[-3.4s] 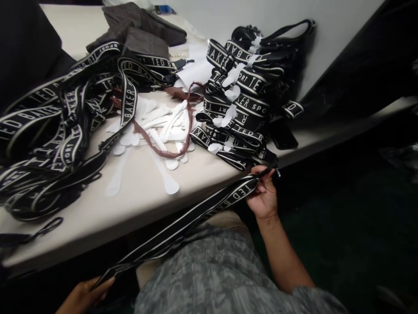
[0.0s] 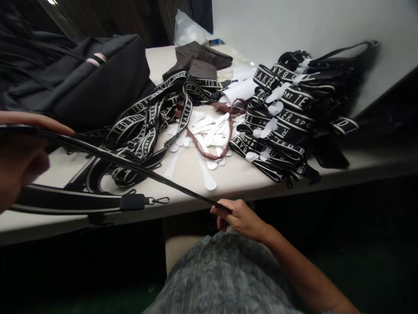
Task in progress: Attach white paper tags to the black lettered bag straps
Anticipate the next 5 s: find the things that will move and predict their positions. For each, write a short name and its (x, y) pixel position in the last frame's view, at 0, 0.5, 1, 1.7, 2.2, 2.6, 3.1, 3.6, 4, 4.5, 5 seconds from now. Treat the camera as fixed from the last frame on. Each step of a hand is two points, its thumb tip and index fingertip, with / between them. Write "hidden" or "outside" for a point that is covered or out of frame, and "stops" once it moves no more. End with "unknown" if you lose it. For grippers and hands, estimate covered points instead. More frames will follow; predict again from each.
black lettered bag strap: (124, 163) (89, 94) (165, 73) outside (154, 73) (179, 93) (152, 91) (156, 99) (159, 111) (160, 99) (181, 107)
right hand: (211, 211)/(212, 221) (193, 146)/(195, 144) outside/(205, 22) unknown

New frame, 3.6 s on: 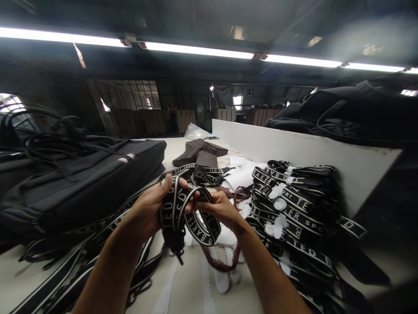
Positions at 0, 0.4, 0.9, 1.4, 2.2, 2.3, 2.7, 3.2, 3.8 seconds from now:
black lettered bag strap: (186, 214) (186, 225) (190, 214) (204, 215) (200, 212) (200, 212) (213, 208) (220, 205) (207, 226)
left hand: (178, 178)/(187, 187) (188, 184)/(196, 199) (195, 207)/(196, 232) (212, 208)/(209, 215) (208, 199)/(205, 191) (209, 199)/(205, 190) (221, 200)/(217, 202) (225, 204)/(218, 203) (203, 235)/(207, 252)
right hand: (199, 203)/(194, 206) (188, 204)/(190, 215) (204, 196)/(205, 183) (205, 201)/(206, 198) (204, 192)/(204, 190) (204, 193)/(204, 190) (222, 182)/(218, 182) (230, 180)/(229, 177) (210, 189)/(212, 183)

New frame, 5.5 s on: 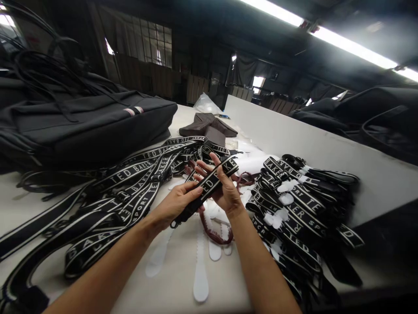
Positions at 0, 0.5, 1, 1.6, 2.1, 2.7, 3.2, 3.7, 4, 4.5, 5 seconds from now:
black lettered bag strap: (207, 186) (164, 162) (181, 163) (179, 163) (184, 164) (192, 176) (167, 167) (170, 167) (176, 170) (189, 178) (186, 179)
white paper tag: hidden hidden hidden (202, 187) (219, 160) (194, 166) (188, 203) (207, 174) (225, 163) (188, 179) (188, 184)
left hand: (205, 186)/(206, 188) (166, 162)/(167, 166) (180, 169)/(179, 172) (179, 169)/(177, 171) (182, 171)/(182, 171) (191, 177)/(190, 167) (169, 164)/(170, 166) (172, 164)/(173, 167) (177, 167)/(181, 169) (190, 179)/(193, 184) (187, 183)/(188, 185)
right hand: (220, 166)/(211, 155) (210, 190)/(210, 186) (207, 193)/(206, 186) (200, 187)/(202, 186) (219, 168)/(218, 168) (202, 178)/(203, 176) (195, 207)/(182, 204) (202, 176)/(203, 178) (229, 161)/(229, 163) (203, 175)/(209, 171) (192, 184)/(187, 182)

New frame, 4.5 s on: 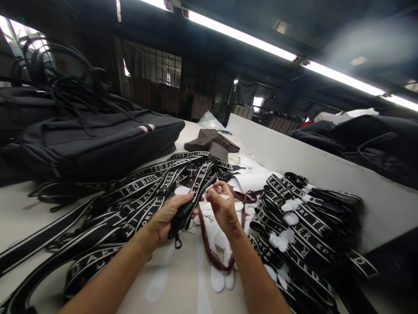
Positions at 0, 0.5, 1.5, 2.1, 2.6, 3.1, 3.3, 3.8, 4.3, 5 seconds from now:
black lettered bag strap: (195, 194) (192, 195) (196, 204) (189, 218) (189, 222) (195, 217) (192, 222) (189, 221) (185, 223) (182, 221)
white paper tag: (195, 195) (194, 200) (201, 202) (193, 203) (193, 206) (195, 205) (196, 205) (193, 203) (192, 204) (187, 198)
left hand: (196, 195)/(198, 200) (193, 199)/(193, 201) (199, 207)/(200, 202) (195, 200)/(193, 203) (196, 203)/(196, 206) (208, 214)/(213, 219) (197, 202)/(195, 198) (193, 199)/(191, 199) (190, 197)/(186, 205) (190, 190)/(182, 199)
right hand: (210, 192)/(214, 188) (198, 200)/(193, 198) (200, 198)/(198, 198) (193, 204)/(191, 204) (192, 206)/(194, 203) (196, 207)/(194, 209) (198, 205)/(195, 205) (195, 204)/(193, 205) (196, 198)/(195, 204) (193, 198)/(195, 211)

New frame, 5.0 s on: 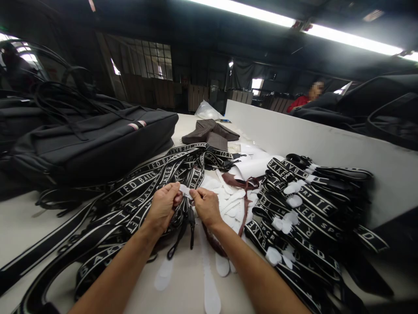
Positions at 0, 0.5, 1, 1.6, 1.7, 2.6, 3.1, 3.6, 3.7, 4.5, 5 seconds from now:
black lettered bag strap: (183, 214) (199, 194) (387, 135) (251, 185) stops
white paper tag: (185, 191) (190, 188) hidden (240, 196) stops
black lettered bag strap: (198, 177) (198, 177) (198, 177) (198, 177) (184, 187) (166, 157) (165, 168) (157, 184) (149, 185) (139, 184) (134, 163)
right hand: (192, 190)/(196, 203) (198, 179)/(202, 192) (314, 145)/(306, 148) (238, 163)/(235, 163) (215, 173)/(210, 165) (209, 71)/(213, 76) (201, 124)/(197, 123) (198, 162)/(212, 190) (194, 163)/(209, 194) (198, 111)/(197, 139) (175, 97)/(171, 91)

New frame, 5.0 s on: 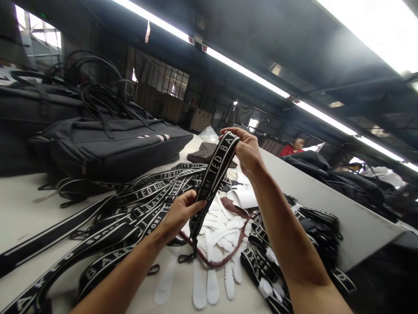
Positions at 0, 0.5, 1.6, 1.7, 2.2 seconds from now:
black lettered bag strap: (213, 179) (229, 168) (226, 169) (227, 170) (197, 183)
left hand: (208, 202)/(201, 202) (211, 213)/(214, 216) (210, 211)/(211, 212) (210, 211)/(211, 211) (196, 198)/(195, 192)
right hand: (225, 137)/(222, 132) (243, 105)/(235, 100) (246, 126)/(237, 127) (247, 131)/(238, 128) (215, 185)/(216, 180)

